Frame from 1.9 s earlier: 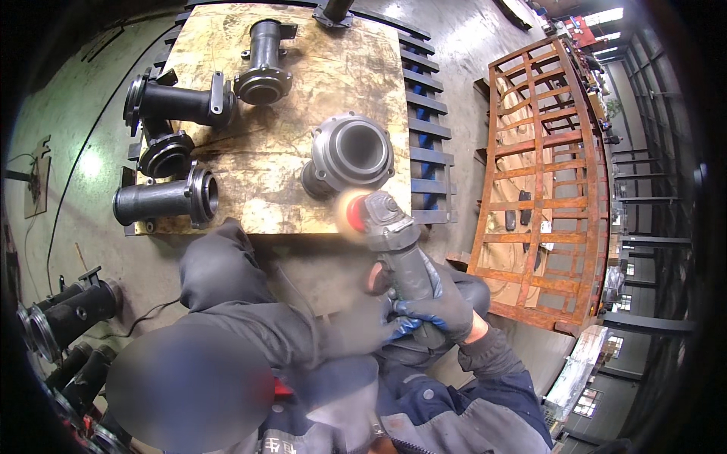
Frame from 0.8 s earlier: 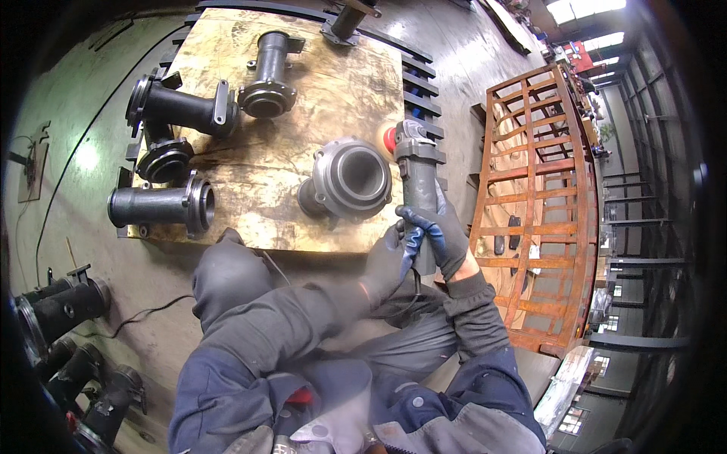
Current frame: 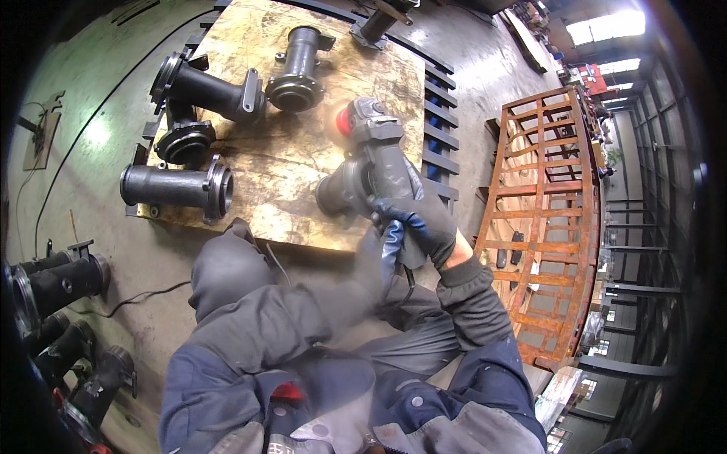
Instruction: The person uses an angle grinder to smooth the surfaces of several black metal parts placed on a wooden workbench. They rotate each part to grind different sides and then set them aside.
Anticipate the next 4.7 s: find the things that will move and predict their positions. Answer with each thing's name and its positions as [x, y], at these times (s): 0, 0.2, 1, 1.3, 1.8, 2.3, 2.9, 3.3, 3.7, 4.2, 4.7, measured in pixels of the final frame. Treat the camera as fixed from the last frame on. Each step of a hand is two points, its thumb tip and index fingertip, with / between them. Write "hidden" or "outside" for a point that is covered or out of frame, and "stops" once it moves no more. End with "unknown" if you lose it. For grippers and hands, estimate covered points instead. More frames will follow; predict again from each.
angle grinder with red wire brush: [389, 168] [381, 176] [386, 266] [405, 286] [439, 266] [439, 201] [400, 162] [375, 201] [382, 265] [420, 284] [446, 262]
left hand: [399, 221]/[404, 216] [396, 234]/[397, 227] [402, 332]/[406, 323] [404, 346]/[403, 335] [437, 320]/[435, 309] [432, 247]/[434, 247] [413, 218]/[411, 212] [396, 263]/[392, 247] [395, 327]/[402, 312] [417, 344]/[418, 332] [426, 257]/[434, 266]
right hand: [382, 201]/[381, 174] [376, 212]/[373, 184] [386, 314]/[386, 254] [404, 329]/[399, 279] [432, 301]/[434, 263] [426, 227]/[434, 196] [394, 199]/[394, 160] [373, 244]/[368, 198] [385, 313]/[385, 244] [417, 324]/[415, 280] [430, 292]/[439, 259]

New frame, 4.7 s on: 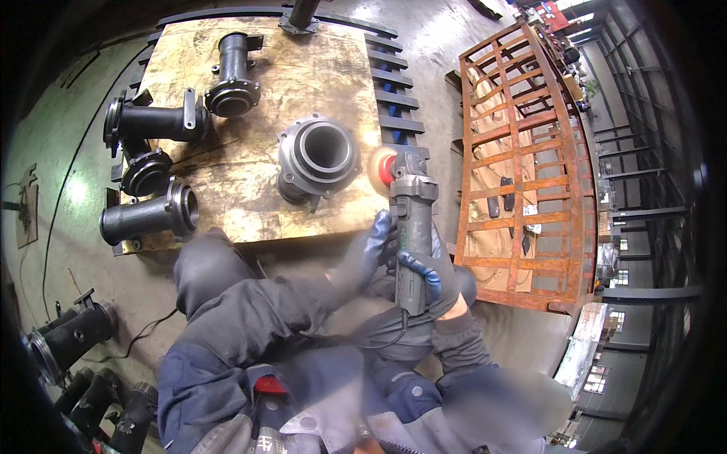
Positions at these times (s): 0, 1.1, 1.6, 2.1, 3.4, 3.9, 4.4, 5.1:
angle grinder with red wire brush: [413, 221] [432, 163] [457, 171] [456, 180] [442, 190] [426, 204] [396, 210] [400, 205]
black flanged metal tube housing: [315, 160] [327, 146] [305, 152] [256, 158] [268, 191] [276, 187] [303, 193] [303, 193]
left hand: [391, 221]/[406, 229] [364, 181]/[347, 139] [315, 171]/[303, 147] [242, 145]/[212, 136] [238, 210]/[223, 205] [238, 199]/[210, 191] [384, 200]/[383, 204] [376, 184]/[393, 206]
right hand: [401, 257]/[407, 220] [440, 159]/[417, 156] [464, 170]/[443, 158] [464, 177]/[444, 168] [445, 191]/[430, 185] [425, 204]/[418, 195] [394, 220]/[387, 198] [391, 212]/[389, 192]

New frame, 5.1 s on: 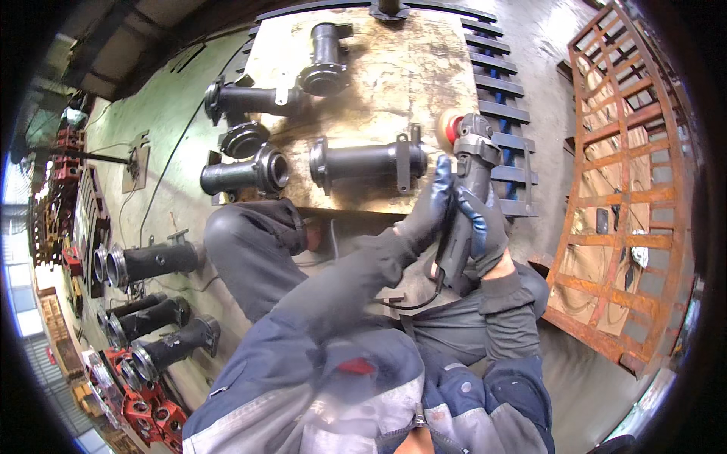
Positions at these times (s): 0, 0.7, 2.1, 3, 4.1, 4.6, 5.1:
angle grinder with red wire brush: [468, 187] [454, 190] [429, 206] [422, 180] [448, 225] [527, 168] [533, 169]
black flanged metal tube housing: [366, 165] [366, 165] [360, 156] [360, 162] [363, 159] [357, 149] [375, 142]
left hand: [443, 161]/[461, 188] [434, 169]/[452, 174] [314, 132]/[311, 141] [316, 143]/[312, 143] [312, 137]/[309, 142] [313, 115]/[303, 130] [393, 132]/[375, 119]
right hand: [455, 192]/[459, 172] [441, 199]/[449, 177] [416, 216]/[422, 198] [409, 186]/[417, 171] [436, 237]/[440, 216] [521, 167]/[512, 164] [530, 169]/[525, 162]

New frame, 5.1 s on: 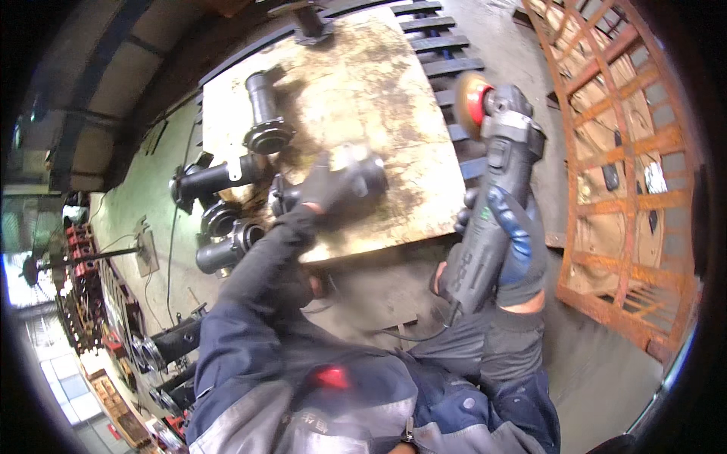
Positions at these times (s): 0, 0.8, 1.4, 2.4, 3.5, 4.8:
angle grinder with red wire brush: [500, 187] [497, 175] [459, 178] [394, 193] [329, 199] [318, 127]
black flanged metal tube housing: [336, 185] [313, 176] [287, 179] stops
left hand: [353, 165]/[334, 155] [304, 170]/[302, 152] [274, 184]/[275, 166] [393, 227]/[397, 195] [333, 197]/[358, 196] [316, 123]/[342, 130]
right hand: [493, 194]/[490, 177] [491, 183]/[488, 164] [449, 185]/[451, 166] [381, 223]/[385, 182] [329, 233]/[330, 201] [318, 139]/[312, 120]

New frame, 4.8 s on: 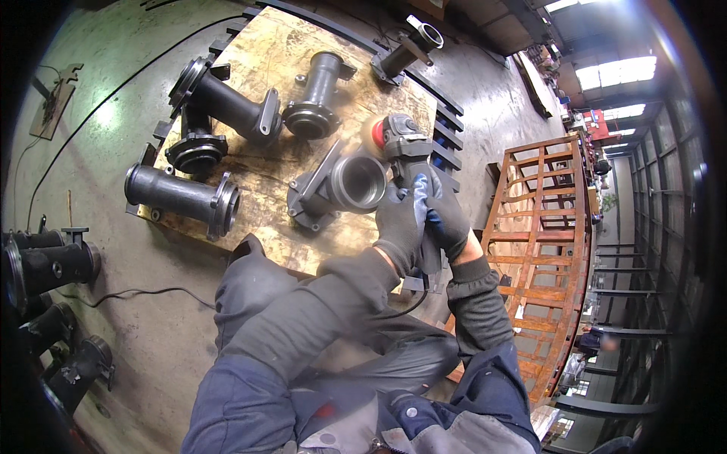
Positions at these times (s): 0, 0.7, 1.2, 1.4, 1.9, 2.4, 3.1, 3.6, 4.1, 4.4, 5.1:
angle grinder with red wire brush: [413, 179] [418, 181] [413, 189] [419, 199] [409, 175] [437, 218] [419, 245] [432, 249] [433, 256] [435, 254] [429, 252]
left hand: [422, 180]/[413, 190] [422, 184]/[415, 191] [420, 196]/[416, 198] [426, 206]/[418, 208] [412, 180]/[410, 185] [432, 223]/[428, 224] [409, 226]/[417, 238] [423, 235]/[426, 248] [420, 247]/[421, 259] [430, 258]/[427, 253] [444, 259]/[436, 259]
right hand: [418, 192]/[411, 170] [418, 197]/[414, 175] [414, 211]/[414, 187] [419, 216]/[417, 195] [412, 193]/[407, 170] [427, 227]/[427, 216] [411, 244]/[416, 223] [424, 253]/[426, 234] [429, 261]/[428, 241] [430, 260]/[430, 240] [419, 270]/[426, 247]

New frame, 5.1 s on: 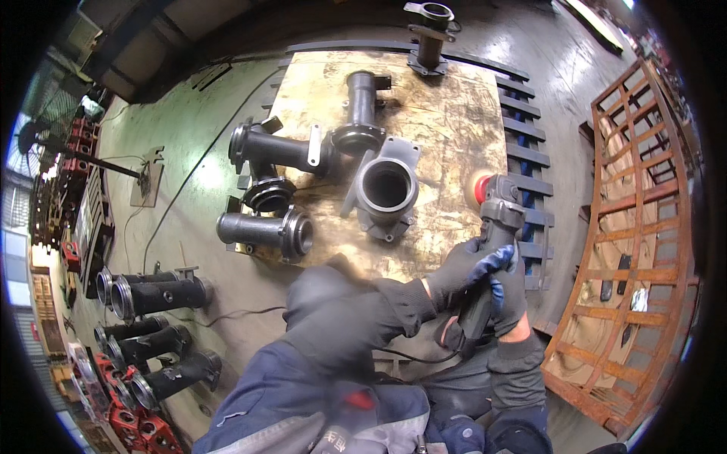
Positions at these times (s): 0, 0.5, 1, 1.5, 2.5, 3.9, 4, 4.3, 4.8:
angle grinder with red wire brush: [495, 244] [485, 235] [356, 168] [449, 156] [359, 151] [344, 154] [343, 161] [349, 187] [356, 190]
black flanged metal tube housing: [384, 193] [384, 193] [384, 193] [393, 198] [409, 87] stops
black flanged metal tube housing: [429, 43] [429, 43] [429, 43] [429, 43] [429, 43] [469, 85] [476, 105] [483, 178] [457, 217]
left hand: [509, 251]/[507, 251] [498, 249]/[498, 235] [375, 173]/[386, 160] [464, 194]/[458, 155] [392, 154]/[385, 147] [373, 158]/[367, 154] [372, 165]/[368, 158] [366, 191]/[370, 175] [370, 198]/[389, 192]
right hand: [486, 267]/[492, 239] [477, 275]/[485, 237] [461, 133]/[469, 123] [415, 186]/[419, 170] [419, 71]/[416, 70] [475, 99]/[491, 102] [484, 126]/[499, 130] [470, 199]/[484, 203] [423, 241]/[436, 247]

